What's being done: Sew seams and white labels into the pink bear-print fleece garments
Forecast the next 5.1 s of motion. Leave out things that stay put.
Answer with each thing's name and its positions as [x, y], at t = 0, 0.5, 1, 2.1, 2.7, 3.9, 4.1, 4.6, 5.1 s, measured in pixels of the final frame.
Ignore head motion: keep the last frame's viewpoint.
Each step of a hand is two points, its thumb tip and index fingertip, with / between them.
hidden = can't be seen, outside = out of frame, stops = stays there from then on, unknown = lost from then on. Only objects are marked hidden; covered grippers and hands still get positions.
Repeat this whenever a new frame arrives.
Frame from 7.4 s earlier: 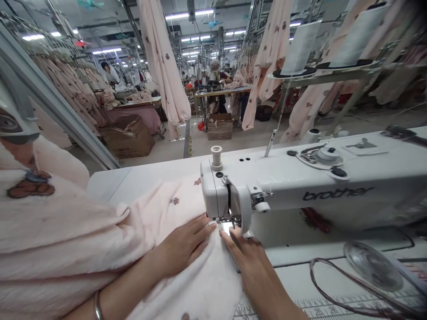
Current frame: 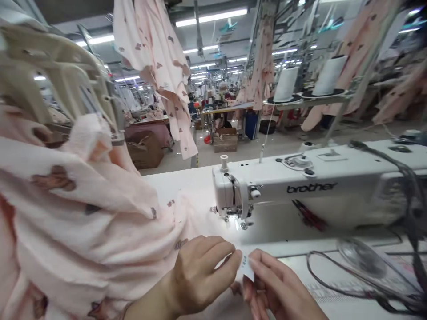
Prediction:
pink bear-print fleece garment: [100, 231] [100, 231] [100, 231] [144, 224] [148, 224] [143, 226] stops
small white label: [245, 268] [246, 268] [237, 251] [235, 244] [235, 243] [235, 246] [235, 245] stops
left hand: [234, 278]/[244, 264] [245, 258]/[235, 265] [229, 243]/[224, 251] [233, 241]/[230, 248] [231, 241]/[229, 247] [225, 275]/[236, 252] stops
right hand: [251, 256]/[249, 283] [251, 258]/[256, 275] [257, 265]/[253, 267] [249, 267]/[242, 250] [249, 269]/[241, 249] [249, 271]/[240, 251] [249, 270]/[240, 250] [249, 269]/[240, 250] [253, 226]/[245, 228]

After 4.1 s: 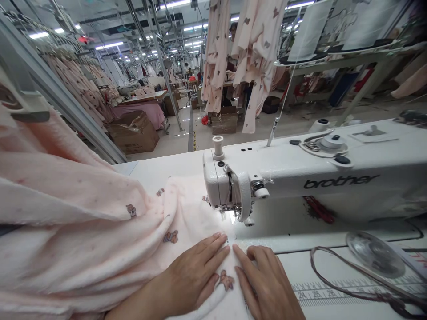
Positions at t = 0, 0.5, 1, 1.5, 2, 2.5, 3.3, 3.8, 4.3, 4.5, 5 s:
pink bear-print fleece garment: [110, 231] [112, 230] [112, 227] [113, 225] [114, 223] [115, 221] [115, 222] [114, 224] [115, 225] [116, 225] [118, 223]
small white label: [230, 242] [230, 242] [228, 239] [222, 225] [223, 226] [223, 225] [223, 225] [221, 221] [220, 219] stops
left hand: [215, 276]/[230, 250] [215, 276]/[231, 251] [215, 275]/[230, 250] [208, 256]/[221, 234] [208, 257]/[223, 235] [208, 255]/[223, 234] [208, 256]/[223, 234] [210, 252]/[222, 231] [210, 249]/[222, 228] [211, 248]/[222, 229] [211, 243]/[222, 226]
right hand: [244, 269]/[235, 247] [243, 268]/[235, 247] [251, 222]/[242, 222] [250, 234]/[230, 219] [251, 258]/[228, 236] [246, 251]/[226, 233] [237, 279]/[224, 256] [250, 243]/[226, 226] [246, 240]/[224, 224] [243, 238]/[225, 224] [249, 241]/[226, 224]

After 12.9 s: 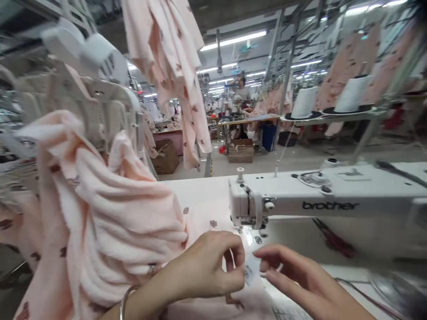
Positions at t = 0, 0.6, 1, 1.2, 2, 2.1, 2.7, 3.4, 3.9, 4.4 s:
pink bear-print fleece garment: [127, 227] [127, 227] [127, 227] [127, 227] [147, 234] [150, 233] [155, 238] stops
small white label: [251, 266] [249, 260] [253, 262] [254, 262] [240, 240] [245, 250] [250, 262] stops
left hand: [241, 280]/[244, 279] [251, 265]/[243, 265] [256, 260]/[246, 261] [257, 257]/[248, 262] [234, 245]/[234, 249] [240, 246]/[239, 250] [245, 258]/[243, 264] [246, 258]/[244, 263] [241, 273]/[246, 263] [241, 305]/[250, 271]
right hand: [264, 270]/[261, 272] [252, 259]/[258, 273] [256, 257]/[262, 274] [257, 256]/[264, 274] [258, 300]/[251, 287] [262, 291]/[258, 290] [266, 284]/[256, 269] stops

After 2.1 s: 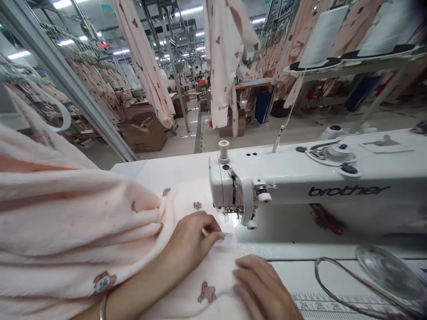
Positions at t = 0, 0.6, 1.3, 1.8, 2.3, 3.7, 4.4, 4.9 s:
pink bear-print fleece garment: [107, 231] [117, 234] [117, 232] [114, 234] [115, 233] [120, 223] [121, 223] [124, 222]
small white label: [225, 239] [230, 247] [230, 248] [228, 248] [231, 249] [226, 226] [223, 221] [226, 220]
left hand: [220, 235]/[218, 240] [226, 244]/[224, 249] [227, 243]/[224, 249] [219, 264]/[226, 250] [218, 295]/[230, 259] [218, 268]/[227, 235] unknown
right hand: [241, 282]/[238, 279] [246, 270]/[237, 256] [247, 270]/[237, 256] [246, 271]/[236, 257] [247, 271]/[236, 257] [254, 227]/[237, 222] [248, 244]/[227, 226] [250, 245]/[228, 225]

